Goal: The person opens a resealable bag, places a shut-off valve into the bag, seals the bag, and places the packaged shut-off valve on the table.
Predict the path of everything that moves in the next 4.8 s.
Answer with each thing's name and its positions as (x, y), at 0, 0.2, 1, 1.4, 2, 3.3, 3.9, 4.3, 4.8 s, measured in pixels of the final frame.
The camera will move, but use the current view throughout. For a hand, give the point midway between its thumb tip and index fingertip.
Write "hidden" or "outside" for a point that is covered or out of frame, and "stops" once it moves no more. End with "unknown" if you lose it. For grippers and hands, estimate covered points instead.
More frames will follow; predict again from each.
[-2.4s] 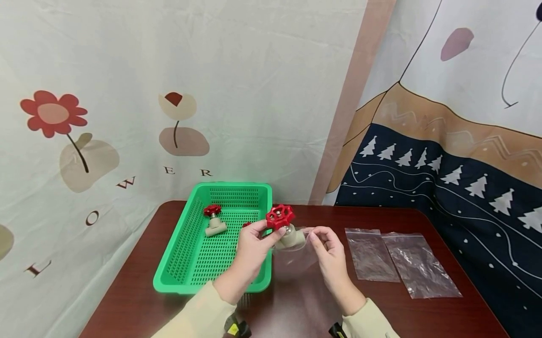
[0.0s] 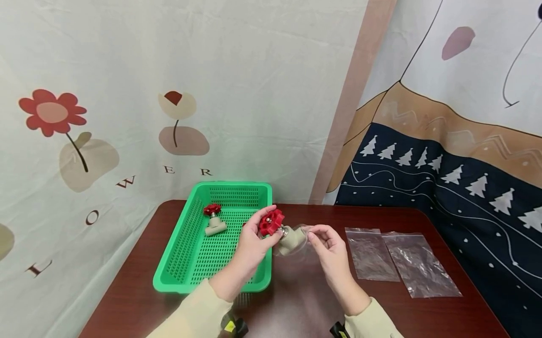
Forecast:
left hand: (272, 219) (272, 220) (272, 219) (277, 224) (274, 221) (284, 229) (284, 231) stops

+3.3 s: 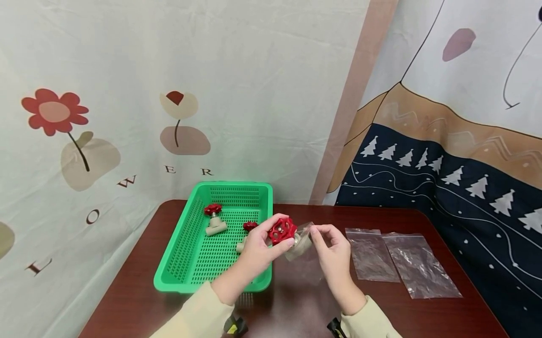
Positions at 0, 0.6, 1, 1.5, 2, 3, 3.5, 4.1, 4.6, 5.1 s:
clear resealable plastic bag: (302, 256) (300, 256) (299, 256) (299, 256) (298, 254) (299, 251) (301, 249) (302, 242) (300, 243) (299, 245)
left hand: (284, 229) (284, 231) (286, 234) (285, 235) (284, 234) (286, 236) (287, 237) (285, 232) (287, 235) (292, 240)
right hand: (304, 230) (299, 231) (299, 231) (300, 232) (302, 233) (297, 233) (298, 233) (304, 231) (299, 236) (303, 241)

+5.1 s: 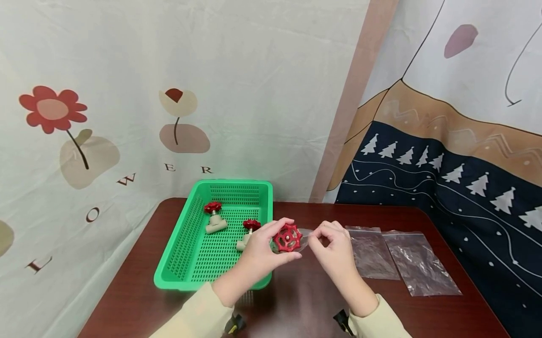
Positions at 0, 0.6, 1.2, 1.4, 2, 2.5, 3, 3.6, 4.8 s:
left hand: (292, 239) (292, 240) (287, 233) (281, 229) (284, 239) (285, 238) (280, 230) (281, 229) (271, 218)

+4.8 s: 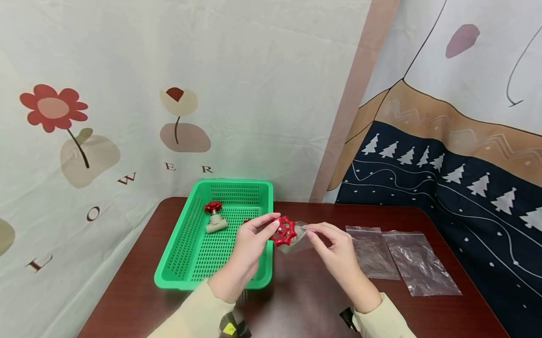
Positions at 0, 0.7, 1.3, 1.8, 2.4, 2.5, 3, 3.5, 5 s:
shut-off valve with red handwheel: (286, 234) (285, 238) (288, 240) (290, 248) (291, 246) (291, 246) (293, 245) (293, 241) (294, 240)
clear resealable plastic bag: (295, 239) (290, 244) (293, 249) (294, 257) (294, 257) (294, 257) (295, 255) (296, 250) (295, 248)
left hand: (271, 218) (275, 221) (288, 235) (289, 244) (290, 250) (289, 250) (291, 251) (286, 239) (288, 242)

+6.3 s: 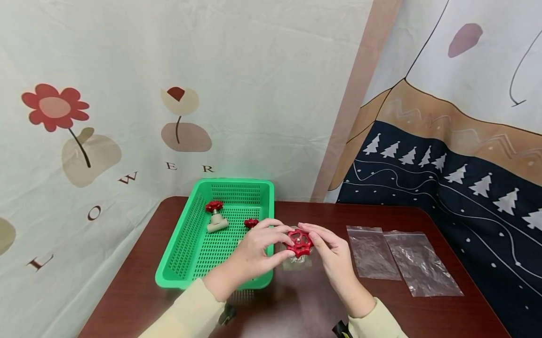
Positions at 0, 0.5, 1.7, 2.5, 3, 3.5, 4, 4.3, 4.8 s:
clear resealable plastic bag: (298, 253) (299, 255) (303, 260) (301, 264) (300, 262) (299, 260) (300, 262) (299, 262) (294, 267)
left hand: (287, 252) (286, 251) (284, 246) (282, 242) stops
right hand: (299, 231) (302, 231) (304, 236) (296, 248) (295, 250) (296, 248) (295, 247) (296, 246) (290, 248)

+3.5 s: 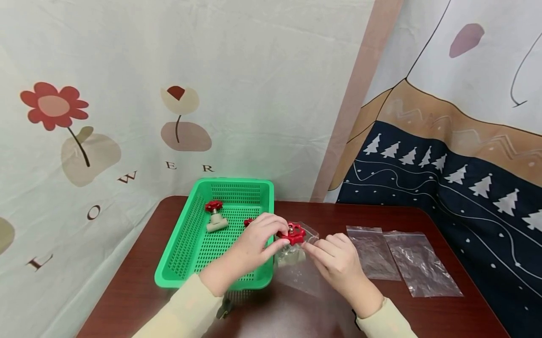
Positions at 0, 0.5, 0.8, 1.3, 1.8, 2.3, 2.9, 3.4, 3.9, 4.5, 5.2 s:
shut-off valve with red handwheel: (292, 244) (293, 246) (293, 246) (291, 249) (292, 256) (293, 258) (294, 255) (297, 252) (297, 255) (303, 254) (301, 246)
clear resealable plastic bag: (299, 260) (300, 263) (299, 262) (295, 268) (299, 274) (301, 273) (301, 269) (304, 264) (303, 261) (308, 256) (306, 250)
left hand: (282, 243) (282, 243) (282, 242) (282, 242) (284, 248) (286, 250) (285, 246) (287, 249) (289, 251) (289, 255) (281, 235)
right hand: (296, 248) (296, 248) (296, 246) (290, 249) (291, 249) (295, 246) (300, 234) (304, 234) (304, 234) (310, 232) (319, 228)

